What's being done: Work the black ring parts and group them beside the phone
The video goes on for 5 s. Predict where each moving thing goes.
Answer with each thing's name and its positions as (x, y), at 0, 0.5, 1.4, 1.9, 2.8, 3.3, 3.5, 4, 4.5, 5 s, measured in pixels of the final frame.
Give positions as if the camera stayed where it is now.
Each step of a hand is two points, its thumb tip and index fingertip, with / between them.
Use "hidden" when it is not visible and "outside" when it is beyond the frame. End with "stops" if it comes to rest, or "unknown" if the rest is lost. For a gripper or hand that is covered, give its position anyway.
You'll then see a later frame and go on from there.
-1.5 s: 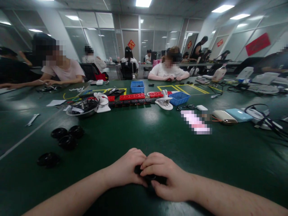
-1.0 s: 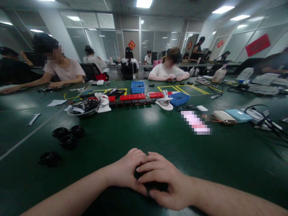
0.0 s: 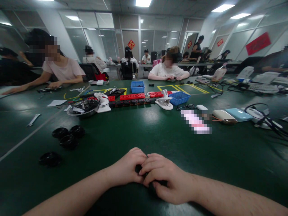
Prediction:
black ring nut: (148, 177) (152, 174) (149, 177) (151, 171) (150, 174) (152, 171) (151, 172) (147, 175) (152, 175) (150, 174)
left hand: (151, 183)/(144, 176) (159, 201)/(153, 160) (151, 182)/(147, 174) (156, 192)/(153, 160) (152, 184)/(153, 164) (154, 179)/(153, 164) (149, 179)/(150, 167) (149, 186)/(153, 170) (156, 193)/(153, 163) (150, 188)/(152, 168)
right hand: (155, 183)/(147, 191) (147, 187)/(143, 165) (158, 180)/(148, 188) (146, 185)/(145, 162) (155, 184)/(142, 179) (144, 188)/(143, 166) (149, 178)/(145, 169) (156, 188)/(145, 191) (146, 192)/(142, 167) (153, 183)/(141, 176)

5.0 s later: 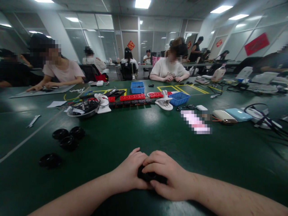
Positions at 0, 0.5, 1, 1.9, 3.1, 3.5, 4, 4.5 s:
black ring nut: (151, 175) (150, 176) (152, 171) (152, 173) (152, 178) (152, 172) (151, 174) (152, 169)
left hand: (151, 189)/(153, 168) (152, 191)/(157, 161) (151, 181)/(150, 169) (155, 187)/(153, 163) (148, 187)/(157, 165) (154, 187)/(154, 164) (150, 186)/(156, 160) (155, 187)/(152, 161)
right hand: (154, 183)/(142, 177) (154, 187)/(143, 181) (150, 179)/(147, 168) (148, 187)/(144, 164) (154, 192)/(143, 181) (148, 183)/(146, 167) (156, 180)/(145, 176) (149, 180)/(146, 162)

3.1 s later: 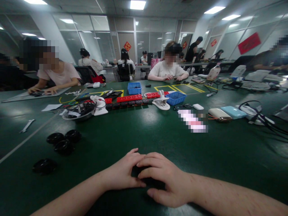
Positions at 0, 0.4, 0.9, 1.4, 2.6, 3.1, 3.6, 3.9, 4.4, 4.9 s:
black threaded tube fitting: hidden (148, 173) (148, 171) (148, 170) (150, 171) (144, 169) (133, 147) (131, 146) (130, 145) (138, 154)
black ring nut: (148, 179) (149, 174) (148, 175) (149, 170) (150, 171) (151, 165) (157, 139) (156, 139) (156, 143) (156, 143)
left hand: (145, 188)/(154, 166) (151, 188)/(151, 165) (148, 187)/(153, 161) (152, 188)/(149, 162) (154, 190)/(151, 163) (146, 176)/(148, 164) (136, 151)/(134, 143) (135, 149)/(131, 142) (135, 149)/(130, 132) (139, 160)/(142, 141)
right hand: (150, 194)/(139, 183) (145, 185)/(143, 169) (152, 181)/(142, 178) (145, 182)/(143, 163) (146, 184)/(142, 165) (150, 170)/(144, 156) (155, 144)/(160, 141) (156, 142)/(161, 143) (154, 146)/(152, 138) (155, 148)/(152, 136)

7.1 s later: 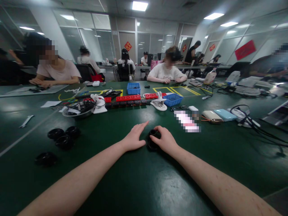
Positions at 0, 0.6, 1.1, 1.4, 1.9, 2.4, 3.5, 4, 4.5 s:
black threaded tube fitting: (154, 135) (183, 136) (190, 136) stops
black ring nut: (153, 146) (152, 145) (150, 142) (155, 138) (156, 139) (163, 143) (192, 131) (196, 131) (196, 133)
left hand: (146, 140)/(151, 123) (157, 150)/(162, 138) (154, 145)/(160, 137) (156, 144)/(160, 128) (156, 145)/(159, 126) (159, 156)/(156, 127) (160, 156)/(158, 131) unknown
right hand: (152, 136)/(153, 131) (182, 138)/(180, 133) (187, 134)/(192, 130) (162, 128)/(161, 127) (157, 130)/(150, 134) (157, 141)/(157, 141) (188, 136)/(190, 132) (192, 132)/(194, 130) (188, 129)/(197, 127)

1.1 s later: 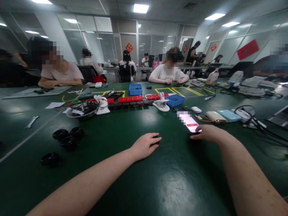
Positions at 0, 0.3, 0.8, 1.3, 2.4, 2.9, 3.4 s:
black ring nut: (153, 143) (159, 139) (159, 140) (167, 144) (195, 132) (200, 133) (199, 135)
left hand: (158, 146)/(164, 138) (160, 145)/(164, 129) (160, 146)/(163, 127) (163, 158)/(160, 128) (164, 157)/(161, 133) unknown
right hand: (191, 135)/(195, 132) (167, 130)/(165, 128) (161, 131)/(154, 135) (161, 142)/(161, 142) (192, 137)/(194, 133) (196, 133)/(198, 131) (191, 130)/(201, 129)

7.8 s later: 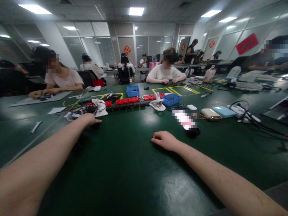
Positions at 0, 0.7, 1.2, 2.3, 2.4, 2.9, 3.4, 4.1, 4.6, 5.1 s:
black tube fitting with ring: (93, 123) (133, 129) (136, 141) (144, 158) (144, 160) (141, 163) (144, 160) (142, 164) (145, 164) (146, 163)
left hand: (102, 116)/(100, 115) (140, 131)/(133, 130) (140, 144)/(137, 137) (149, 180)/(148, 151) (149, 179)/(149, 153) (146, 177)/(150, 157) (145, 177)/(151, 153) (146, 177)/(149, 159) stops
right hand: (152, 140)/(154, 140) (152, 140)/(154, 140) (151, 140)/(154, 141) (138, 162)/(138, 149) (138, 166)/(138, 153) (147, 169)/(139, 173) (140, 167)/(137, 153) (149, 169)/(140, 172) (160, 133)/(154, 124) (185, 131)/(187, 131)

